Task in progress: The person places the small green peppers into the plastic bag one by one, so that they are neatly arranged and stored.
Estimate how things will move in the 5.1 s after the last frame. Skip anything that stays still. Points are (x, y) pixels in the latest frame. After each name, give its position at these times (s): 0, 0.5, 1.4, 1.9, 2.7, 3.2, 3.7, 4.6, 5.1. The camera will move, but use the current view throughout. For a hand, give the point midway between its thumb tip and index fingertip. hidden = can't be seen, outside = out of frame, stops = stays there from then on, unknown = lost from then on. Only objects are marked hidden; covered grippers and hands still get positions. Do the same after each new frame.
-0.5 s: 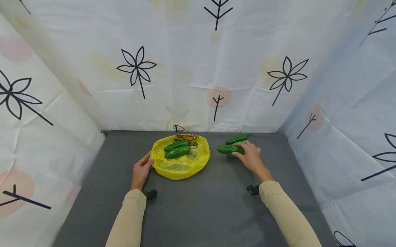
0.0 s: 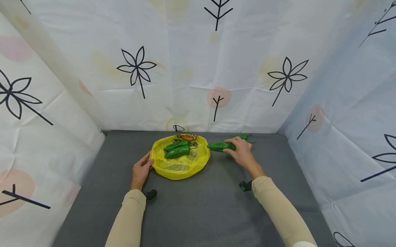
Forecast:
small green pepper: (222, 147) (210, 147) (196, 146) (187, 145) (179, 151) (176, 154) (175, 155) (175, 159) (176, 158)
right hand: (223, 147) (212, 147) (196, 146) (189, 145) (180, 151) (178, 153) (178, 154) (178, 152) (179, 146)

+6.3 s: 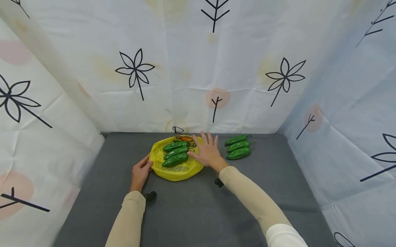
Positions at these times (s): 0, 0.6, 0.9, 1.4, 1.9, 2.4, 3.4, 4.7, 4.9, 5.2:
small green pepper: (239, 154) (239, 154) (239, 154) (239, 154) (239, 154) (239, 154) (236, 156) (230, 151) (228, 149) (223, 148)
right hand: (189, 144) (198, 145) unknown

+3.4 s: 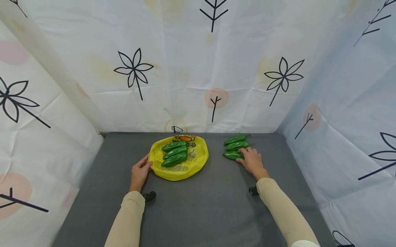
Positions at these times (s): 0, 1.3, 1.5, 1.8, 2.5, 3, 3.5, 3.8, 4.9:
small green pepper: (235, 155) (229, 150) (227, 149) (222, 148) (211, 146) (205, 143) (197, 142) (193, 142) (179, 144)
right hand: (237, 156) (229, 152) (227, 149) (222, 148) (212, 146) (205, 144) (197, 142) (194, 142) (180, 144)

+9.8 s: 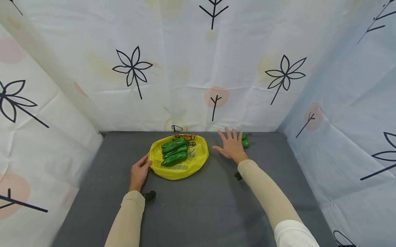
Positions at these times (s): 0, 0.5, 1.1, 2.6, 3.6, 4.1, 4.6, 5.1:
small green pepper: (238, 145) (238, 145) (238, 145) (234, 151) (223, 147) (215, 145) (202, 145) (192, 145)
right hand: (216, 139) (225, 141) (230, 144) (233, 153) (220, 146) (213, 145) (202, 144) (193, 145)

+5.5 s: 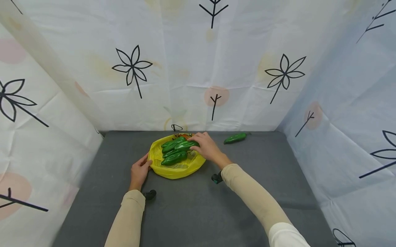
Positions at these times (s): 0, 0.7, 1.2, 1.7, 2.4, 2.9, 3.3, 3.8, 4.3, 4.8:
small green pepper: (187, 145) (178, 149) (174, 150) stops
right hand: (188, 145) (179, 148) (174, 149) (174, 149) (173, 148) (176, 142) (182, 141) (188, 139) (195, 136) unknown

